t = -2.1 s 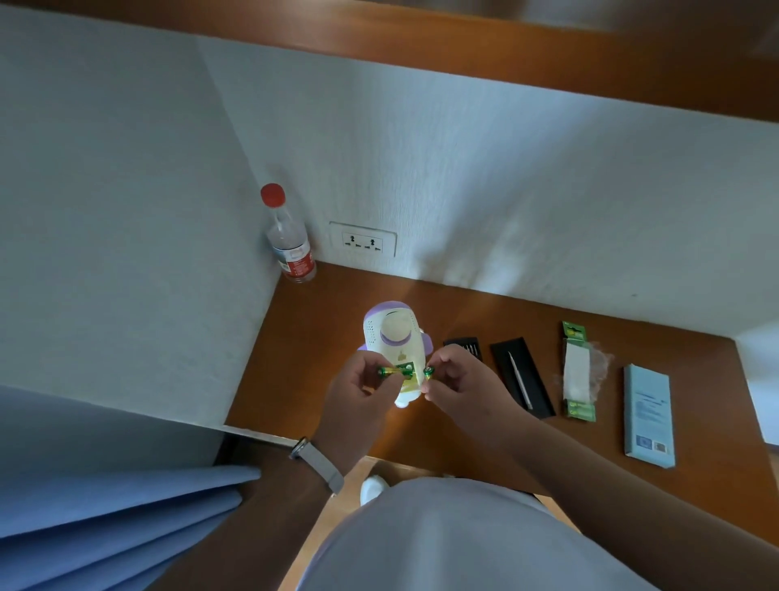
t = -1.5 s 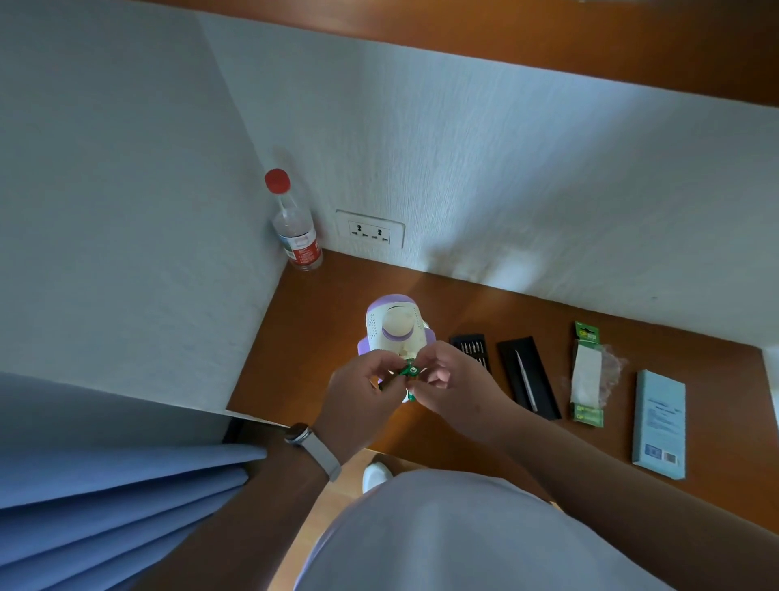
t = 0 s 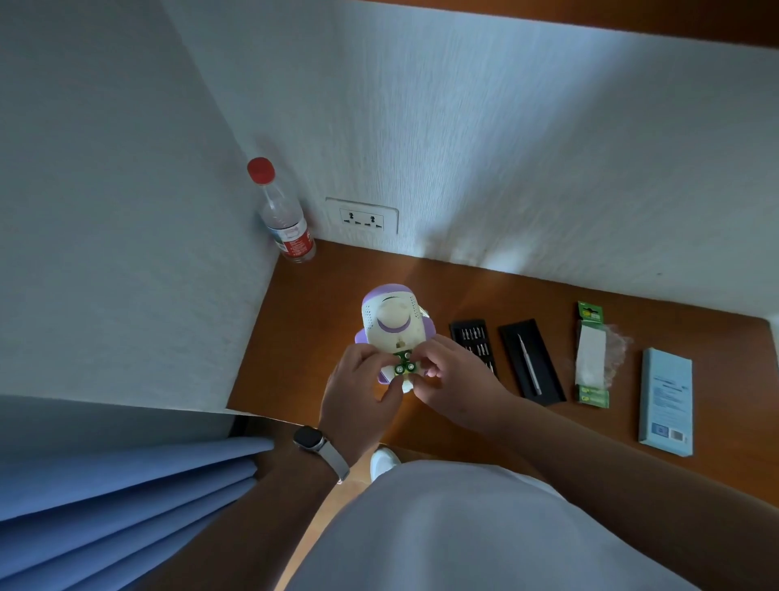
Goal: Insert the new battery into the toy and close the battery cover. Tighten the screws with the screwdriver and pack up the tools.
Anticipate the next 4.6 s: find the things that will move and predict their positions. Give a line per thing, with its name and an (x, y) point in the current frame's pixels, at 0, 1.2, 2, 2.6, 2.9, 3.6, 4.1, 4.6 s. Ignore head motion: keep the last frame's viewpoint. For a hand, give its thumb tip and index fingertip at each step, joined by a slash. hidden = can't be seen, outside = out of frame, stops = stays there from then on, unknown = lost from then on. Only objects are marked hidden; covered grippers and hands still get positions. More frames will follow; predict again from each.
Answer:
white and purple toy airplane: (393, 329) (391, 330) (330, 328) (328, 329) (334, 324) (416, 307) (502, 300) (563, 313)
white battery cover with purple fin: hidden hidden (414, 310) (416, 322) (409, 313) (458, 331) (553, 347) (607, 364)
left hand: (400, 378)/(393, 365) (393, 343)/(365, 310) (339, 331)/(308, 309) (334, 332)/(308, 311) (341, 323)/(316, 299) (420, 304)/(391, 269) (508, 293)/(467, 257) (574, 305)/(516, 261)
right hand: (409, 378)/(410, 364) (413, 358)/(416, 315) (410, 315)/(412, 298) (416, 321)/(420, 316) (407, 313)/(406, 314) (459, 325)/(454, 319) (562, 336)/(552, 327) (621, 351)/(616, 317)

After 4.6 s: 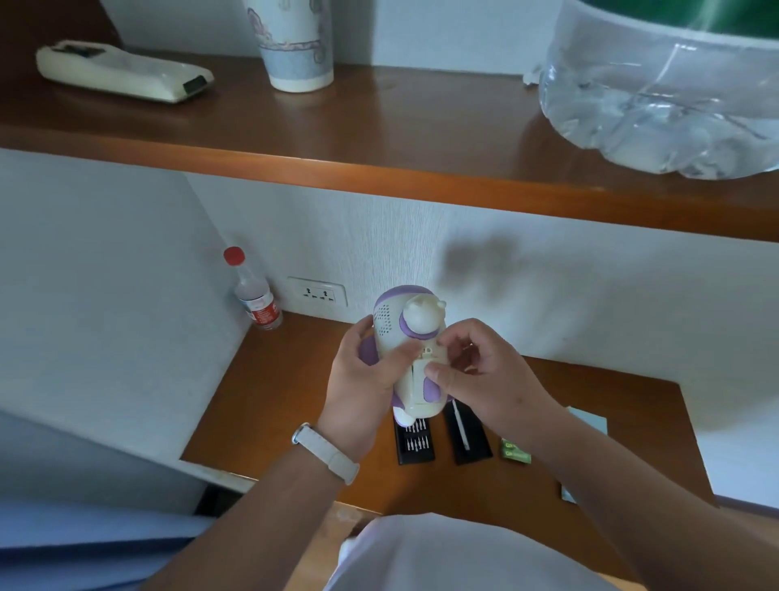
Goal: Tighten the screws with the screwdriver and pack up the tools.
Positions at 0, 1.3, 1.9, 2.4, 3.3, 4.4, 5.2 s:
white and purple toy airplane: (410, 349) (429, 326) (424, 321) (404, 318) (340, 389) stops
white battery cover with purple fin: (427, 380) (445, 368) (441, 357) (420, 354) (349, 415) (339, 413) (342, 412)
silver precision screwdriver: (460, 424) (460, 424) (460, 424) (460, 424) (460, 424) (459, 417) (427, 411)
small screwdriver bit: (438, 389) (438, 389) (438, 389) (438, 389) (438, 389) (448, 395) (413, 386)
left hand: (419, 343)/(393, 316) (446, 342)/(416, 296) (434, 338)/(411, 297) (416, 338)/(380, 298) (344, 404)/(334, 374) (334, 402)/(328, 381) (330, 406)/(327, 396)
right hand: (429, 368)/(437, 348) (441, 358)/(454, 304) (438, 345)/(447, 308) (418, 345)/(424, 308) (339, 406)/(350, 378) (455, 422)/(467, 425) (435, 430)/(440, 434)

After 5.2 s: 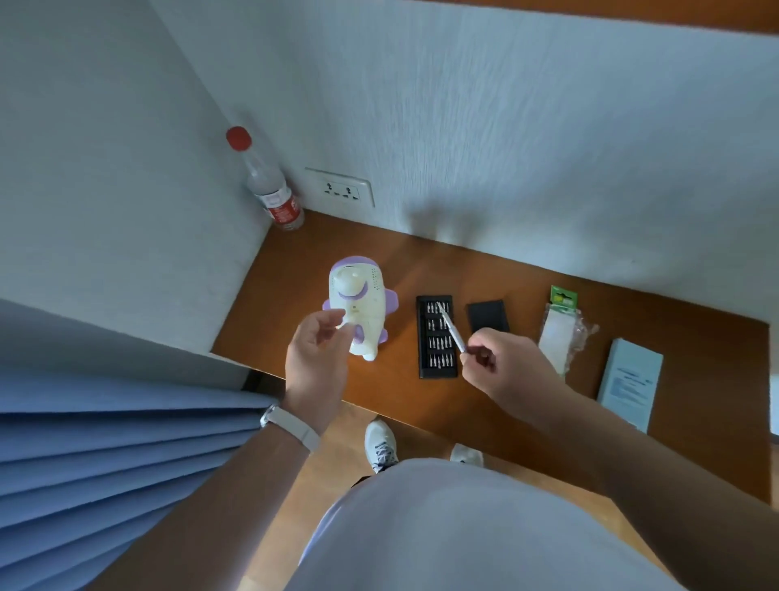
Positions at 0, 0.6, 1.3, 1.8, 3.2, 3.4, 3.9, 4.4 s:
white and purple toy airplane: (358, 303) (358, 303) (358, 303) (358, 303) (352, 302) (354, 301) (353, 292) (341, 247)
white battery cover with purple fin: (358, 327) (358, 327) (358, 327) (358, 327) (360, 328) (361, 329) (359, 324) (353, 292)
silver precision screwdriver: (454, 333) (460, 325) (531, 327) (512, 316) (389, 281) (387, 284) (401, 286) (449, 273)
small screwdriver bit: (441, 308) (488, 308) (576, 308) (555, 296) (364, 250) (361, 252) (370, 253) (399, 229)
left hand: (345, 322)/(343, 311) (438, 292)/(456, 287) (512, 290)/(547, 298) (489, 278)/(513, 287) (355, 310)/(347, 297) (356, 312)/(348, 295) (355, 308)/(343, 283) (352, 269)/(327, 227)
right hand: (461, 357)/(465, 361) (471, 357)/(476, 358) (551, 359)/(553, 364) (524, 343)/(528, 353) (384, 302)/(375, 300) (384, 305)/(373, 303) (396, 312)/(386, 311) (449, 304)/(438, 303)

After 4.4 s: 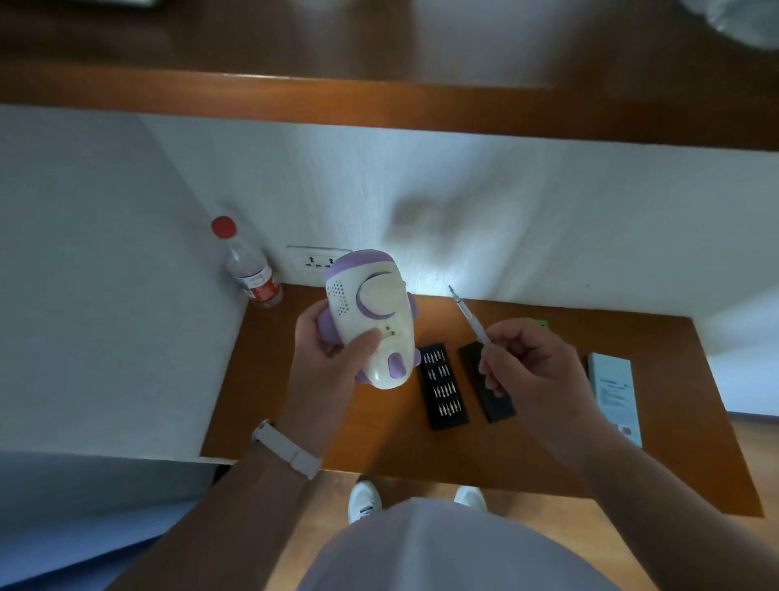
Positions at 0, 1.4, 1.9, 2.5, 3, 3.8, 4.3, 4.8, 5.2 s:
white and purple toy airplane: (371, 317) (395, 305) (397, 310) (421, 308) (431, 310) (433, 303) (432, 301) (428, 304) (425, 308)
white battery cover with purple fin: (394, 357) (432, 357) (433, 362) (455, 361) (463, 363) (466, 356) (465, 355) (462, 357) (459, 361)
silver precision screwdriver: (475, 323) (504, 337) (499, 340) (519, 342) (528, 341) (529, 330) (529, 329) (523, 332) (524, 334)
small screwdriver bit: (454, 294) (447, 331) (446, 335) (468, 335) (477, 336) (477, 326) (476, 325) (471, 328) (471, 331)
left hand: (380, 335)/(344, 300) (417, 327)/(343, 278) (422, 335)/(348, 282) (444, 335)/(376, 282) (452, 336)/(385, 284) (452, 327)/(386, 276) (450, 322)/(382, 273) (447, 328)/(382, 278) (444, 331)/(380, 281)
right hand: (486, 351)/(480, 352) (531, 344)/(504, 332) (525, 345)/(497, 335) (522, 357)/(517, 342) (529, 350)/(528, 345) (526, 338)/(525, 332) (530, 340)/(527, 330) (524, 348)/(528, 335) (524, 337)/(529, 338)

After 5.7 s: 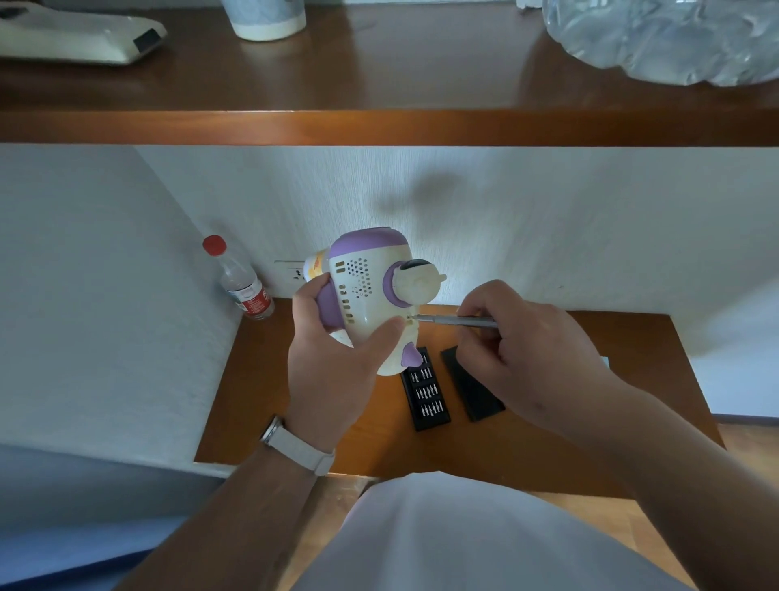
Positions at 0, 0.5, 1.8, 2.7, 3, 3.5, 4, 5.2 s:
white and purple toy airplane: (371, 299) (380, 281) (388, 255) (376, 266) (378, 269) (374, 263) (377, 262) (380, 290)
white battery cover with purple fin: (410, 347) (415, 336) (414, 322) (408, 329) (410, 332) (411, 329) (413, 330) (417, 341)
silver precision screwdriver: (460, 320) (465, 308) (465, 293) (458, 299) (459, 303) (464, 303) (467, 307) (464, 313)
small screwdriver bit: (414, 318) (418, 306) (421, 292) (415, 298) (415, 301) (418, 300) (420, 302) (420, 310)
left hand: (398, 323)/(337, 279) (403, 311)/(344, 271) (402, 296)/(343, 253) (398, 304)/(341, 261) (399, 307)/(343, 264) (404, 306)/(343, 261) (409, 306)/(347, 261) (403, 316)/(346, 274)
right hand: (460, 332)/(464, 323) (461, 320)/(461, 302) (460, 303)/(465, 297) (454, 301)/(469, 309) (453, 313)/(459, 301) (462, 309)/(476, 312) (469, 318)/(471, 305) (465, 309)/(476, 313)

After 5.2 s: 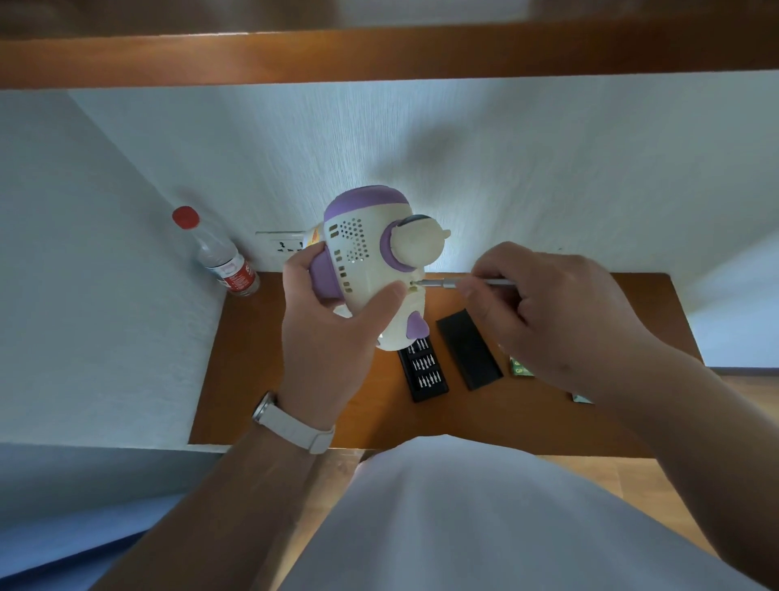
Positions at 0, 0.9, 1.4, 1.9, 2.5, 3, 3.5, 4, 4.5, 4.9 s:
white and purple toy airplane: (372, 266) (373, 286) (350, 334) (337, 336) (340, 328) stops
white battery cover with purple fin: (415, 316) (412, 331) (365, 355) (342, 360) stops
silver precision screwdriver: (467, 284) (466, 297) (458, 327) (457, 330) (452, 336) (416, 316) (431, 298) (440, 323) (415, 345) (415, 373)
small screwdriver bit: (417, 283) (420, 299) (430, 318) (442, 311) (431, 308) (385, 279) (412, 255) (446, 282) (456, 281) hidden
left hand: (398, 290)/(332, 245) (394, 305)/(339, 265) (354, 333)/(335, 321) (332, 343)/(324, 328) (314, 344)/(306, 340) (365, 326)/(381, 318) (425, 294)/(441, 294) (437, 316)/(448, 319) (412, 332)/(419, 338) (413, 364)/(416, 370)
right hand: (469, 281)/(479, 283) (472, 291)/(488, 308) (478, 319)/(467, 345) (472, 341)/(460, 357) (459, 341)/(449, 355) (423, 321)/(413, 337) (442, 302)/(437, 325) (448, 280)/(439, 290) (459, 275)/(453, 285) (445, 343)/(443, 346)

